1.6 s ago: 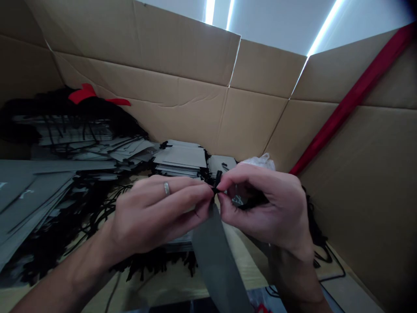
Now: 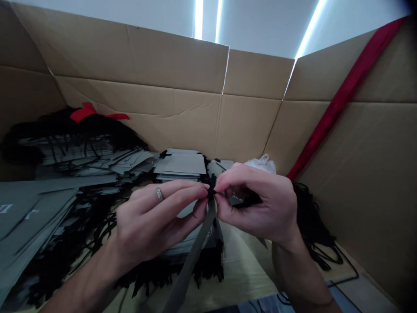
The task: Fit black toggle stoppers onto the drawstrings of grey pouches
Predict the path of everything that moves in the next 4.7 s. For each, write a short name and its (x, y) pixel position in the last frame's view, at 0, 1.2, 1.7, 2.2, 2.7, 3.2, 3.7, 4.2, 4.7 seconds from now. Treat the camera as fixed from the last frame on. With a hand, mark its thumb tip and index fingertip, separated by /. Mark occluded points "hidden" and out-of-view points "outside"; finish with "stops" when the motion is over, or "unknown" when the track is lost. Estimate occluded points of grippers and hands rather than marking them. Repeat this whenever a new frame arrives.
grey drawstring pouch: (192, 261) (201, 273) (220, 254) (217, 249) (209, 241) (212, 255) (215, 234) (221, 240) (223, 252)
small bunch of printed grey pouches: (242, 202) (243, 233) (248, 226) (248, 226) (249, 233) (247, 223) (245, 201) (245, 202) (243, 209)
left hand: (201, 199)/(208, 198) (213, 193)/(213, 186) (213, 199)/(219, 192) (215, 202)/(213, 187) (214, 202)/(218, 216) (213, 197)/(218, 192) (204, 195)/(210, 186) (203, 200)/(227, 197) (205, 217)/(216, 214)
right hand: (221, 194)/(216, 198) (213, 194)/(221, 187) (207, 194)/(220, 193) (209, 194)/(217, 192) (206, 213)/(212, 206) (206, 203)/(221, 180) (216, 192)/(213, 190) (220, 193)/(217, 193) (216, 195)/(213, 202)

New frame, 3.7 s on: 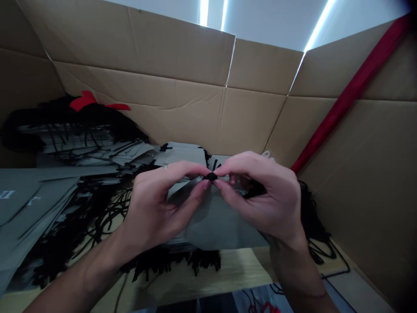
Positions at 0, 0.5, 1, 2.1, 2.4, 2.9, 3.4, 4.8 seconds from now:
grey drawstring pouch: (215, 223) (221, 230) (223, 241) (217, 242) (226, 247) (223, 241) (223, 242) (230, 246)
small bunch of printed grey pouches: (246, 193) (246, 195) (244, 201) (252, 198) (256, 200) (249, 218) (249, 219) (248, 225)
left hand: (205, 186)/(211, 177) (204, 191)/(229, 188) (206, 208)/(217, 205) (213, 198)/(214, 182) (213, 193)/(219, 183) (209, 193)/(216, 185) (209, 194)/(215, 185) (217, 192)/(214, 196)
right hand: (217, 183)/(215, 181) (221, 185)/(218, 185) (218, 186)/(214, 193) (223, 185)/(220, 195) (220, 186)/(224, 176) (211, 184)/(220, 187) (212, 185)/(221, 188) (204, 200)/(217, 196)

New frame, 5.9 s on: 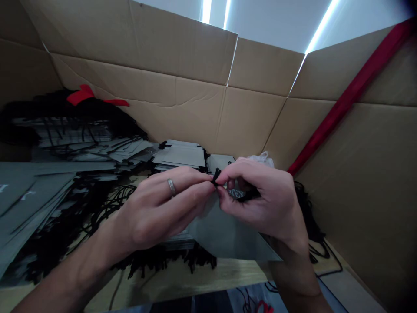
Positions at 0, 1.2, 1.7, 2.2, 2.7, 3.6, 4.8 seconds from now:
grey drawstring pouch: (222, 233) (218, 232) (223, 245) (220, 242) (211, 237) (225, 242) (215, 239)
small bunch of printed grey pouches: (245, 197) (249, 196) (252, 223) (248, 219) (244, 199) (247, 197) (242, 199)
left hand: (202, 195)/(213, 192) (218, 200)/(217, 181) (215, 192)/(219, 182) (213, 195)/(218, 188) (211, 188)/(205, 182) (206, 197)/(210, 193) (221, 192)/(209, 186)

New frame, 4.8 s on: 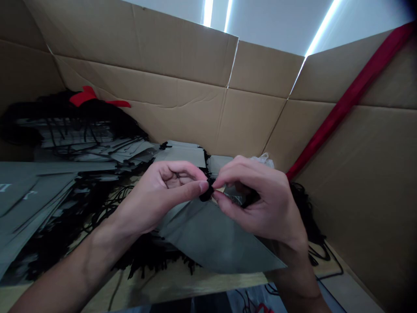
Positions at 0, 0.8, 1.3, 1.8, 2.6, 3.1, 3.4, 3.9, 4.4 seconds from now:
grey drawstring pouch: (215, 239) (221, 245) (230, 249) (215, 249) (206, 249) (201, 248) (201, 249) (191, 264) (201, 248)
small bunch of printed grey pouches: (242, 200) (245, 203) (253, 229) (259, 236) (254, 236) (251, 234) (251, 236) (248, 235) (248, 230)
left hand: (222, 193)/(210, 187) (218, 210)/(214, 200) (223, 209)/(220, 198) (219, 207)/(213, 186) (220, 207)/(214, 188) (215, 211)/(214, 202) (214, 214)/(211, 191) (216, 206)/(220, 199) (213, 203)/(213, 219)
right hand: (219, 192)/(215, 194) (220, 190)/(219, 197) (223, 184)/(225, 189) (212, 213)/(211, 200) (211, 211)/(214, 203) (216, 215)/(221, 209) (208, 221)/(214, 211) (206, 230)/(220, 207) (206, 229)/(221, 209)

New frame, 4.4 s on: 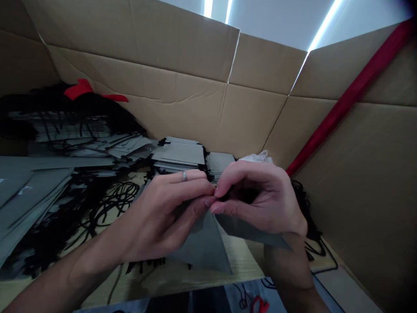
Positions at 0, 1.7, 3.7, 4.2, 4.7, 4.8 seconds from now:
grey drawstring pouch: (199, 243) (190, 266) (190, 272) (183, 278) (225, 248) (225, 244)
small bunch of printed grey pouches: (246, 226) (244, 218) (242, 230) (249, 257) (249, 221) (251, 223)
left hand: (211, 199)/(211, 214) (211, 193)/(204, 216) (215, 208)/(202, 230) (227, 218)/(202, 242) (217, 180)/(220, 189) (215, 181)/(218, 191)
right hand: (203, 225)/(219, 205) (217, 187)/(223, 194) (199, 232)/(215, 210) (241, 217)/(227, 203) (217, 183)/(225, 181) (218, 181)/(222, 182)

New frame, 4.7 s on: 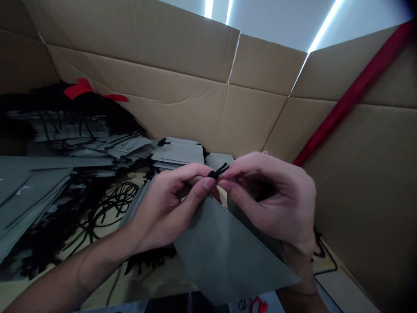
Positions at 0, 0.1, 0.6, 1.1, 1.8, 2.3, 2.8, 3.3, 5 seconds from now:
grey drawstring pouch: (225, 250) (225, 246) (219, 235) (220, 237) (218, 239) (221, 246) (222, 239) (225, 238) (204, 245)
small bunch of printed grey pouches: (249, 223) (251, 225) (252, 225) (250, 228) (243, 202) (241, 200) (247, 195) (246, 195) (248, 229)
left hand: (217, 181)/(220, 190) (215, 182)/(218, 192) (213, 185)/(221, 184) (205, 198)/(215, 198) (205, 200)/(205, 204) (207, 198)/(209, 195) (207, 190)/(210, 191) (208, 192)/(211, 193) unknown
right hand: (217, 184)/(225, 182) (218, 182)/(222, 183) (223, 184)/(221, 182) (220, 190)/(219, 190) (220, 198)/(216, 197) (221, 189)/(215, 187) (220, 187)/(218, 183) (220, 186)/(217, 185) (206, 219)/(212, 200)

